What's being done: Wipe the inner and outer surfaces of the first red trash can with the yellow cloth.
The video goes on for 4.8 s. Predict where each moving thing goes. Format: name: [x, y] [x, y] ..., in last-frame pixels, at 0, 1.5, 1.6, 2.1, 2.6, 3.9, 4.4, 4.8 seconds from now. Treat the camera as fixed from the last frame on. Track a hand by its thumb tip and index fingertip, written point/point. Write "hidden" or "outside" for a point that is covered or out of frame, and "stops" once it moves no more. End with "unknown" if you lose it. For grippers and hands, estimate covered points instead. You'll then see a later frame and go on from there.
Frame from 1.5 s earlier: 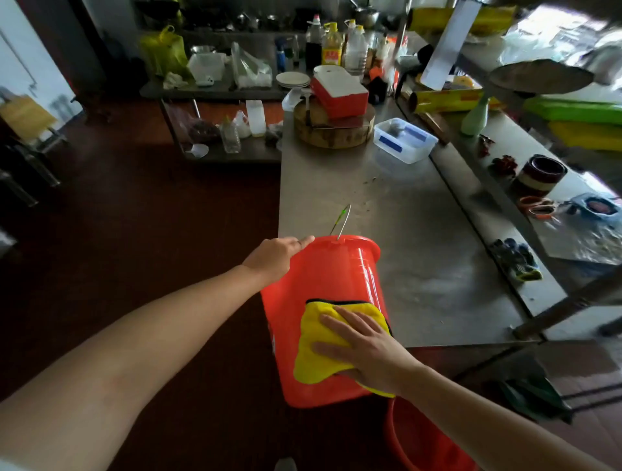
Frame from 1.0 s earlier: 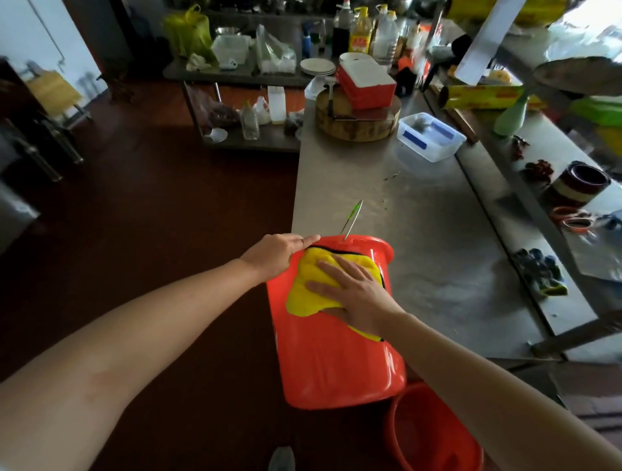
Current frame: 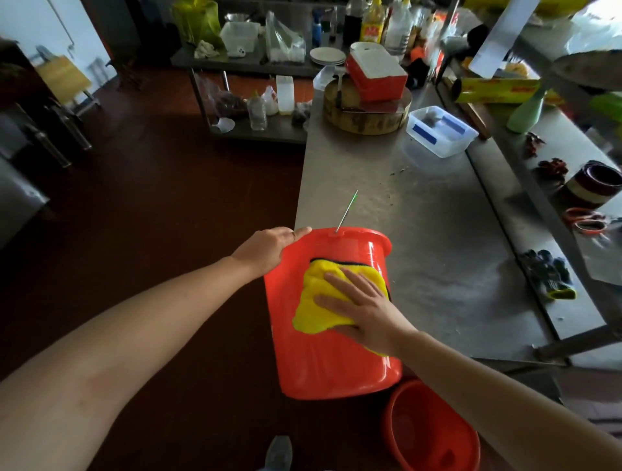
red plastic bucket-style trash can: [332, 314] [321, 305] [316, 304] [315, 309] [360, 309] [347, 310] [339, 310] [346, 309]
yellow cloth with black trim: [336, 296] [331, 339] [322, 338] [329, 318] [351, 277] [322, 297] [392, 305] [327, 323]
left hand: [282, 244]/[307, 225] [335, 231]/[348, 217] [352, 234]/[366, 220] [330, 229]/[347, 223] [334, 233]/[341, 228] [317, 233]/[333, 222] stops
right hand: [332, 322]/[319, 292] [330, 371]/[315, 335] [319, 376]/[303, 337] [319, 345]/[318, 310] [324, 289]/[328, 257] [303, 322]/[290, 292] [385, 289]/[401, 270] [308, 355]/[297, 322]

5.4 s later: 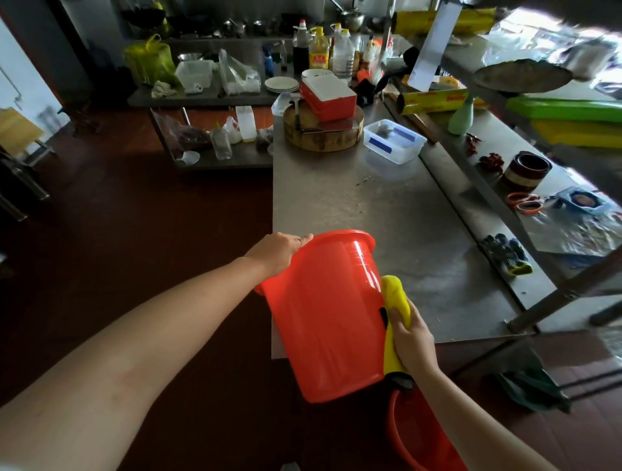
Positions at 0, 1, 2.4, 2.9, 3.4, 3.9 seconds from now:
yellow cloth with black trim: [395, 320] [369, 344] [341, 355] [320, 270] [342, 343] [330, 271]
left hand: [286, 245]/[309, 231] [288, 243]/[313, 228] [276, 251]/[297, 234] [270, 256]/[285, 237] [314, 244]/[315, 227] [312, 236]/[316, 232]
right hand: [391, 308]/[400, 293] [364, 368]/[365, 333] [346, 389]/[323, 369] [324, 295]/[308, 272] [347, 377]/[326, 347] [327, 289]/[315, 264]

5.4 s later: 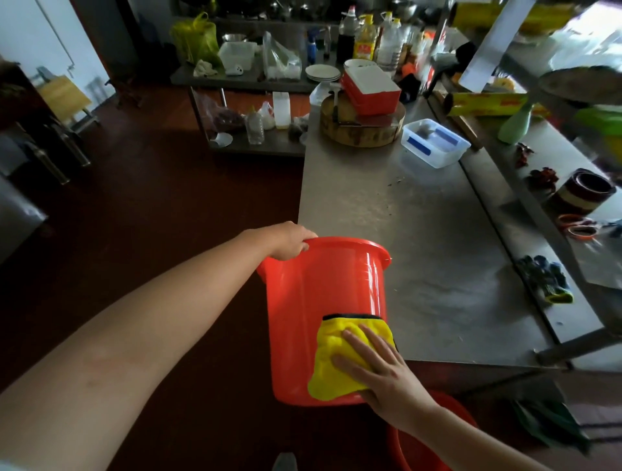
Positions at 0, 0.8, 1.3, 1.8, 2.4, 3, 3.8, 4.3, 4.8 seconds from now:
red plastic bucket-style trash can: [327, 318] [362, 333] [370, 331] [365, 330] [363, 329] [360, 326] [362, 330] [371, 330] [364, 329]
yellow cloth with black trim: [348, 353] [358, 328] [366, 300] [414, 309] [350, 314] [413, 319] [402, 323] [359, 343] [403, 327]
left hand: [307, 247]/[317, 239] [361, 249]/[367, 242] [337, 254]/[343, 251] [344, 256]/[350, 246] [336, 247]/[358, 238] [329, 246]/[354, 236] [343, 267]/[358, 241] [354, 274]/[366, 241] [341, 293]/[368, 240]
right hand: [354, 390]/[336, 352] [340, 350]/[339, 312] [342, 311]/[346, 275] [410, 285]/[422, 267] [327, 336]/[322, 298] [409, 301]/[422, 283] [393, 323]/[403, 296] [340, 377]/[330, 338] [403, 342]/[405, 315]

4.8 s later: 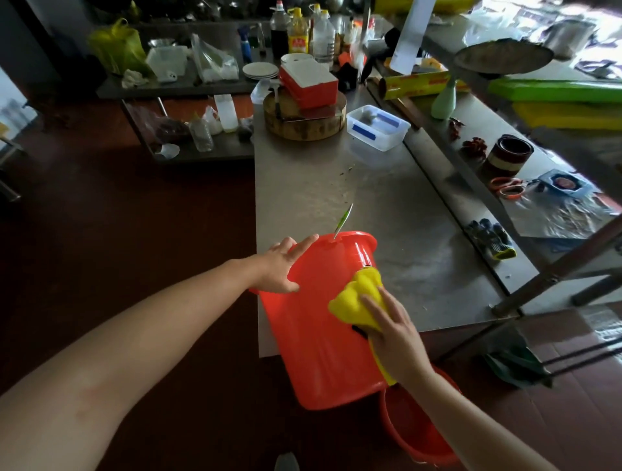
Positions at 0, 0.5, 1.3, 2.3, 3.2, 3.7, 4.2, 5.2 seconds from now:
red plastic bucket-style trash can: [327, 319] [327, 319] [333, 317] [332, 314] [322, 315] [318, 313] stops
yellow cloth with black trim: [363, 309] [350, 308] [393, 318] [344, 365] [343, 330] [334, 308] [327, 334] [346, 369]
left hand: [300, 288]/[316, 232] [272, 296]/[311, 235] [278, 299]/[318, 248] [269, 299]/[306, 250] [263, 303]/[293, 252] [259, 303]/[281, 251] [323, 252]/[329, 227] [319, 241]/[330, 227]
right hand: [364, 323]/[363, 297] [339, 338]/[337, 303] [390, 302]/[401, 286] [352, 403]/[323, 384] [358, 361]/[329, 335] [343, 337]/[321, 313] [330, 369]/[307, 339] [357, 399]/[335, 372]

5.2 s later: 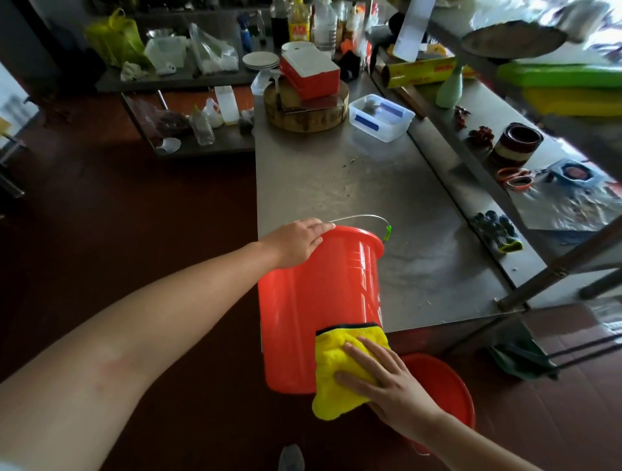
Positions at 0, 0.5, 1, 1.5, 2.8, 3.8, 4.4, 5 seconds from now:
red plastic bucket-style trash can: [320, 307] [319, 312] [310, 317] [306, 309] [307, 303] [314, 296] stops
yellow cloth with black trim: [348, 366] [359, 344] [361, 330] [359, 292] [304, 245] [317, 250] [311, 261] [348, 264]
left hand: [320, 236]/[332, 221] [325, 236]/[332, 221] [296, 241]/[309, 221] [263, 240]/[271, 225] [245, 260]/[257, 258] [265, 253]/[263, 240] [266, 254]/[265, 244] [264, 253]/[259, 242]
right hand: [359, 396]/[337, 369] [373, 370]/[358, 338] [368, 355]/[359, 323] [365, 321]/[359, 289] [305, 266]/[290, 238] [285, 249]/[289, 230] [286, 260]/[283, 238] [320, 260]/[323, 240]

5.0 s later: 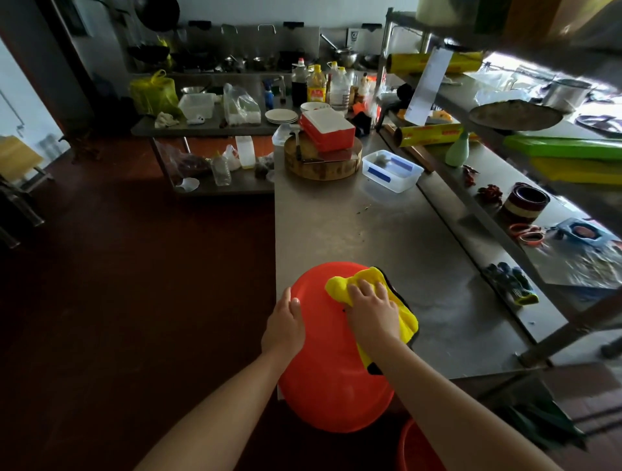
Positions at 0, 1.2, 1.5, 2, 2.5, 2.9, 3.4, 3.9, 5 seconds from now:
yellow cloth with black trim: [375, 311] [360, 342] [383, 335] [352, 329] [342, 303] [358, 344] [348, 291] [367, 344] [378, 343]
right hand: [347, 306]/[350, 286] [333, 343]/[328, 315] [357, 338]/[356, 311] [330, 332]/[319, 307] [323, 304]/[312, 284] [338, 352]/[323, 320] [331, 287]/[321, 269] [347, 344]/[337, 315] [358, 339]/[355, 311]

